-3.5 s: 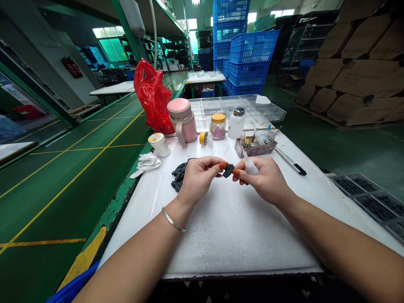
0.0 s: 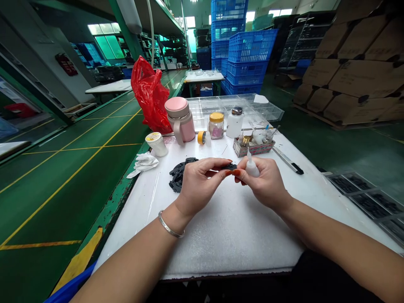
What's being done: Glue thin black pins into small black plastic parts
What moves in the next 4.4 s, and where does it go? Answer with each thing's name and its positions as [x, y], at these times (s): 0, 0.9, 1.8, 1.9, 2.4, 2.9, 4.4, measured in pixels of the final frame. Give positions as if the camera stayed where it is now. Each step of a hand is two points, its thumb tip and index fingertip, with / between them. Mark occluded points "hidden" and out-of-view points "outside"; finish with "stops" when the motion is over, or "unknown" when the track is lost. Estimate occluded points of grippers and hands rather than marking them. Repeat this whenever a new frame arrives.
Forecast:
left hand: [232, 172]/[232, 163] [229, 169]/[227, 157] stops
right hand: [229, 171]/[237, 179] [228, 170]/[234, 176] [228, 173]/[235, 178] [230, 174]/[235, 178] [230, 174]/[234, 178] [231, 175]/[234, 178] [228, 172]/[229, 172]

